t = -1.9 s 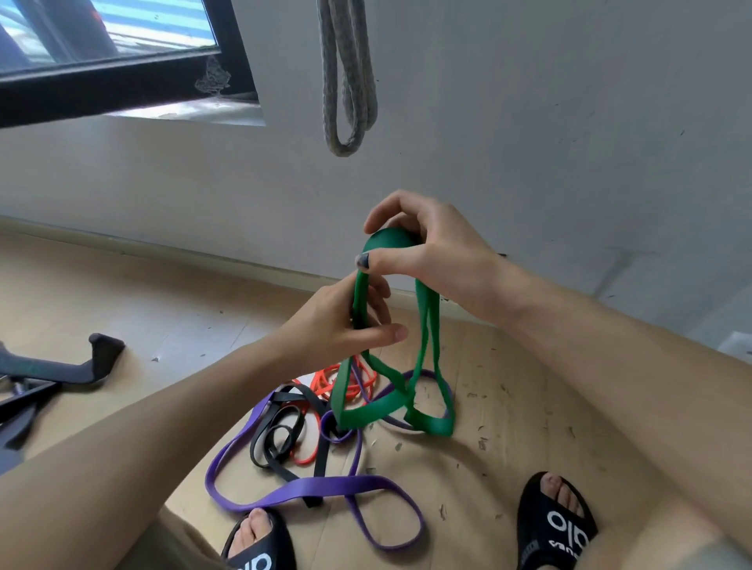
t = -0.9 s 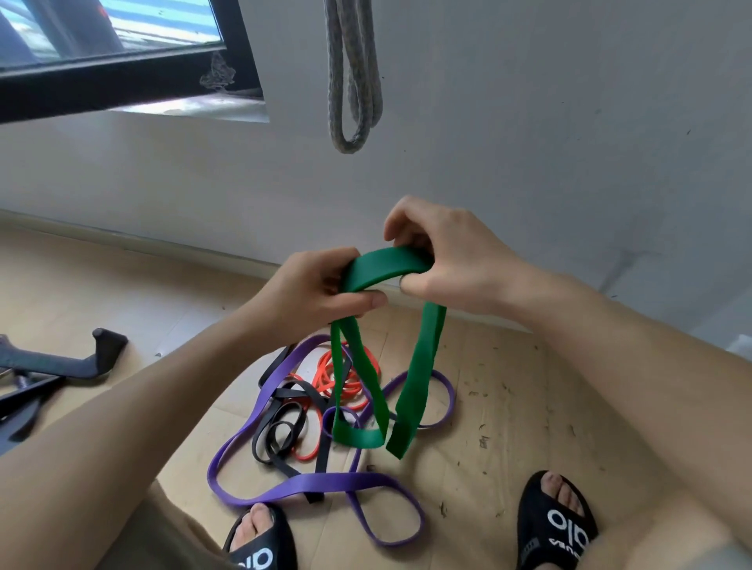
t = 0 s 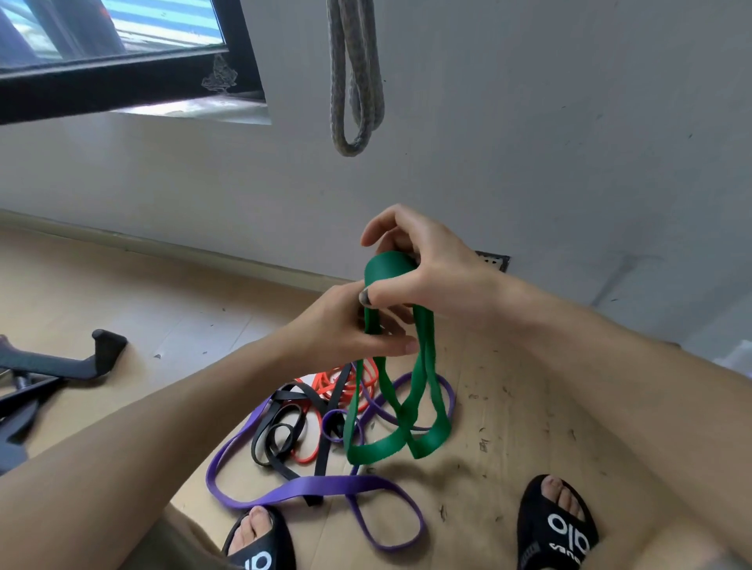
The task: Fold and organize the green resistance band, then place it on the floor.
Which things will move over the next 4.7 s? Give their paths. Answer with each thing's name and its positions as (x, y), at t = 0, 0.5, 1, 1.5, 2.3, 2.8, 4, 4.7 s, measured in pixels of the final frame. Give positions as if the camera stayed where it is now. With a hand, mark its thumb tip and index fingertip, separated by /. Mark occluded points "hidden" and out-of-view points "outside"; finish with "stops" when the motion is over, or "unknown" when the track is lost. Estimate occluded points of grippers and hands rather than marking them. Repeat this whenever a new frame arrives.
green resistance band: (421, 320) (416, 314) (417, 321) (422, 320) (414, 309) (415, 307) (353, 355) (382, 292)
left hand: (407, 343)/(405, 318) (427, 329)/(417, 297) (427, 341)/(421, 301) (438, 339)/(427, 305) (438, 325)/(423, 301) (433, 320)/(424, 297) (397, 325)/(401, 311) (393, 346)/(392, 317)
right hand: (359, 291)/(362, 239) (358, 262)/(373, 226) (383, 242)/(400, 215) (400, 231)/(423, 209) (401, 221)/(427, 199) (432, 191)/(444, 181) (366, 310)/(339, 255) (410, 270)/(387, 233)

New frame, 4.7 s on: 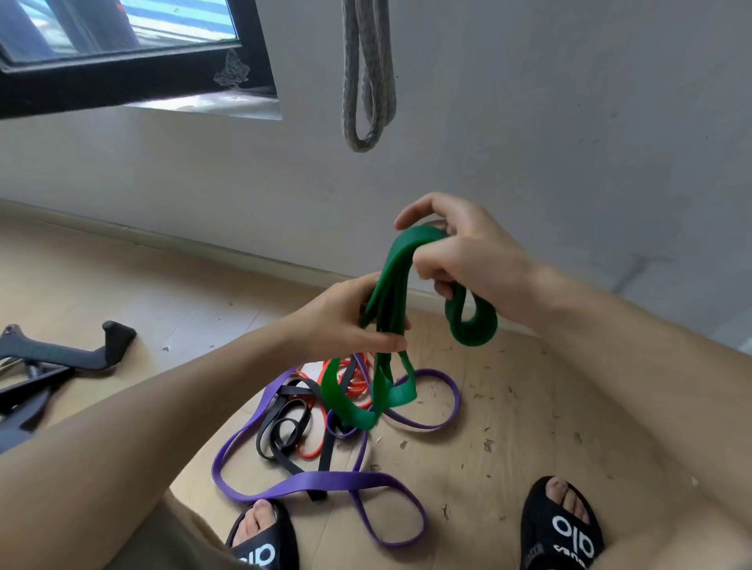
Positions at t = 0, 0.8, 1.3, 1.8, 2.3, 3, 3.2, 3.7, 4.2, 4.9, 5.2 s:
green resistance band: (391, 288) (386, 270) (389, 302) (390, 306) (414, 258) (410, 258) (409, 263) (330, 293) (243, 308) (224, 336) (222, 336)
left hand: (402, 342)/(401, 314) (374, 296)/(378, 286) (400, 317)/(391, 306) (401, 332)/(386, 299) (404, 315)/(394, 295) (386, 292)/(382, 284) (384, 284)/(383, 284) (297, 294)/(294, 303) (205, 337)/(200, 327) (200, 369)/(193, 362) (205, 388)/(175, 372)
right hand: (420, 266)/(398, 229) (453, 235)/(452, 242) (426, 378)/(416, 343) (403, 337)/(384, 306) (434, 258)/(427, 244) (448, 262)/(440, 251) (444, 270)/(437, 261) (383, 314)/(376, 297) (296, 300)/(290, 293) (262, 318)/(258, 313) (279, 324)/(278, 300)

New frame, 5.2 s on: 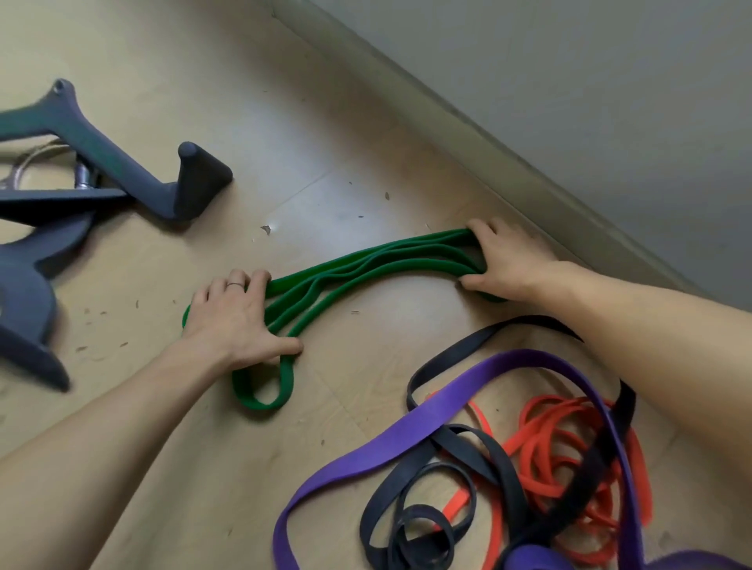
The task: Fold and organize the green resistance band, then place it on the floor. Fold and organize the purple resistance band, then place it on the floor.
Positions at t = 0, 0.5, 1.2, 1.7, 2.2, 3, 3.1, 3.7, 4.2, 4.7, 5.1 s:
green resistance band: (361, 264) (361, 270) (359, 271) (364, 262) (367, 261) (402, 298) stops
purple resistance band: (417, 425) (417, 425) (417, 425) (417, 425) (417, 425) (426, 408) (446, 386) outside hidden hidden hidden
left hand: (303, 344)/(266, 284) (266, 319)/(251, 297) (243, 327)/(227, 314) (301, 322)/(259, 261) (324, 272)/(323, 250) (457, 374)/(437, 341) (464, 405)/(444, 371) (683, 531)/(713, 524) unknown
right hand: (458, 282)/(469, 232) (463, 270)/(473, 231) (484, 263)/(490, 248) (478, 259)/(477, 225) (419, 249)/(410, 230) (506, 347)/(499, 328) (533, 373)/(520, 343) outside unknown

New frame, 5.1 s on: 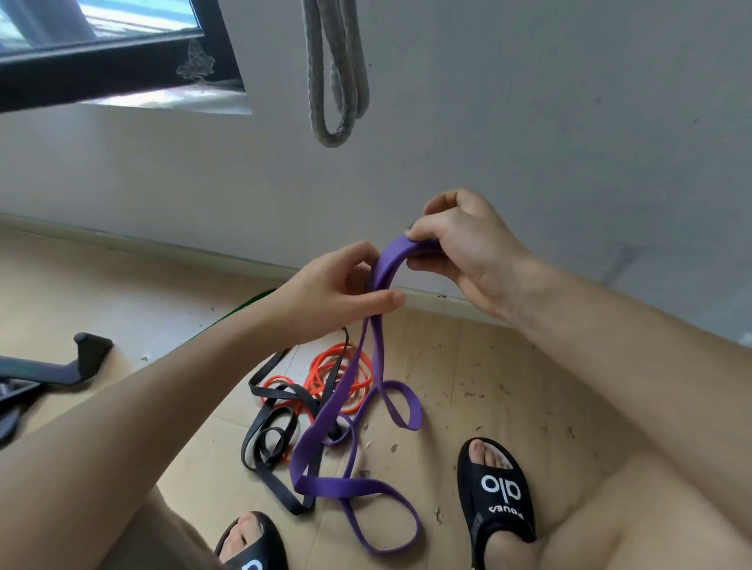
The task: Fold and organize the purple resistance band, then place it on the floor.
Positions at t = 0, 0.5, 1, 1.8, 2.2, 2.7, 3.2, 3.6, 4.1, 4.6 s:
purple resistance band: (356, 358) (312, 379) (350, 346) (325, 362) (355, 347) (325, 344) (352, 282) (376, 266) (388, 279) (390, 266)
left hand: (410, 297)/(386, 285) (380, 308)/(360, 308) (396, 313)/(374, 295) (381, 312)/(374, 297) (400, 326)/(375, 299) (399, 271)/(405, 266) (390, 301)/(378, 280) (406, 293)/(377, 287) (418, 297)/(407, 281) (416, 298)/(376, 294)
right hand: (409, 232)/(421, 215) (347, 247)/(324, 233) (401, 180)/(415, 190) (351, 246)/(364, 266) (422, 178)/(437, 184) (371, 213)/(369, 249) (357, 209)/(380, 214) (437, 199)/(452, 207) (373, 227)/(392, 253) (422, 199)/(445, 210)

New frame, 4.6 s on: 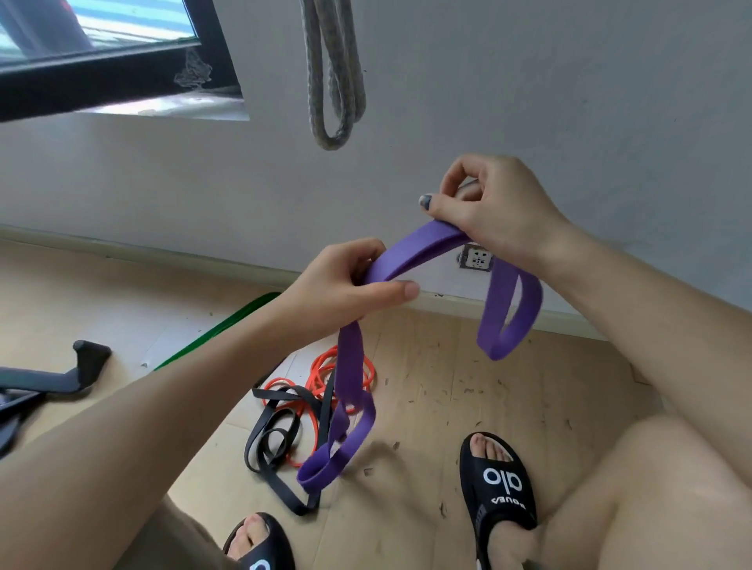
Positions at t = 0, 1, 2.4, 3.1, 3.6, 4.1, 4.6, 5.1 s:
purple resistance band: (394, 261) (387, 256) (393, 244) (392, 269) (394, 261) (402, 264) (399, 292) (403, 274)
left hand: (419, 291)/(380, 289) (402, 273)/(376, 287) (403, 267)/(370, 281) (402, 296)/(377, 295) (394, 297)/(367, 296) (407, 298)/(387, 297) (400, 325)/(386, 311) (393, 294)/(371, 312)
right hand: (421, 197)/(444, 207) (394, 202)/(426, 236) (420, 204)/(432, 245) (389, 231)/(430, 257) (408, 214)/(441, 246) (391, 218)/(430, 243) (370, 264)/(402, 290) (387, 251)/(416, 277)

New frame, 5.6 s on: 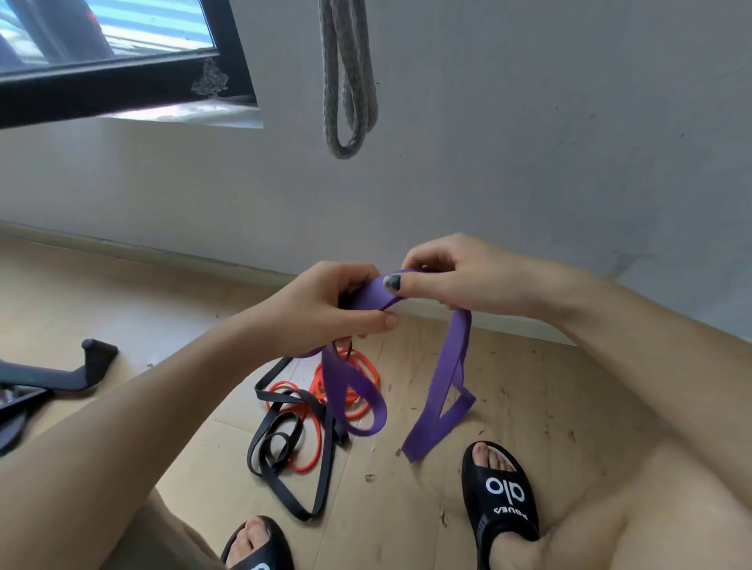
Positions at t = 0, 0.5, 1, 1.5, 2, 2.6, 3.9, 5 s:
purple resistance band: (378, 294) (399, 276) (404, 289) (453, 311) (467, 316) (488, 297) (460, 243) (463, 340)
left hand: (390, 321)/(372, 315) (394, 306)/(380, 308) (397, 322)/(388, 317) (413, 309)/(376, 311) (401, 317)/(376, 312) (376, 318)/(374, 310) (317, 338)/(317, 329) (408, 339)/(413, 297)
right hand: (385, 280)/(409, 303) (408, 265)/(426, 276) (395, 269)/(419, 284) (390, 282)/(412, 303) (402, 286)/(402, 296) (423, 258)/(445, 287) (464, 226)/(488, 253) (385, 284)/(417, 308)

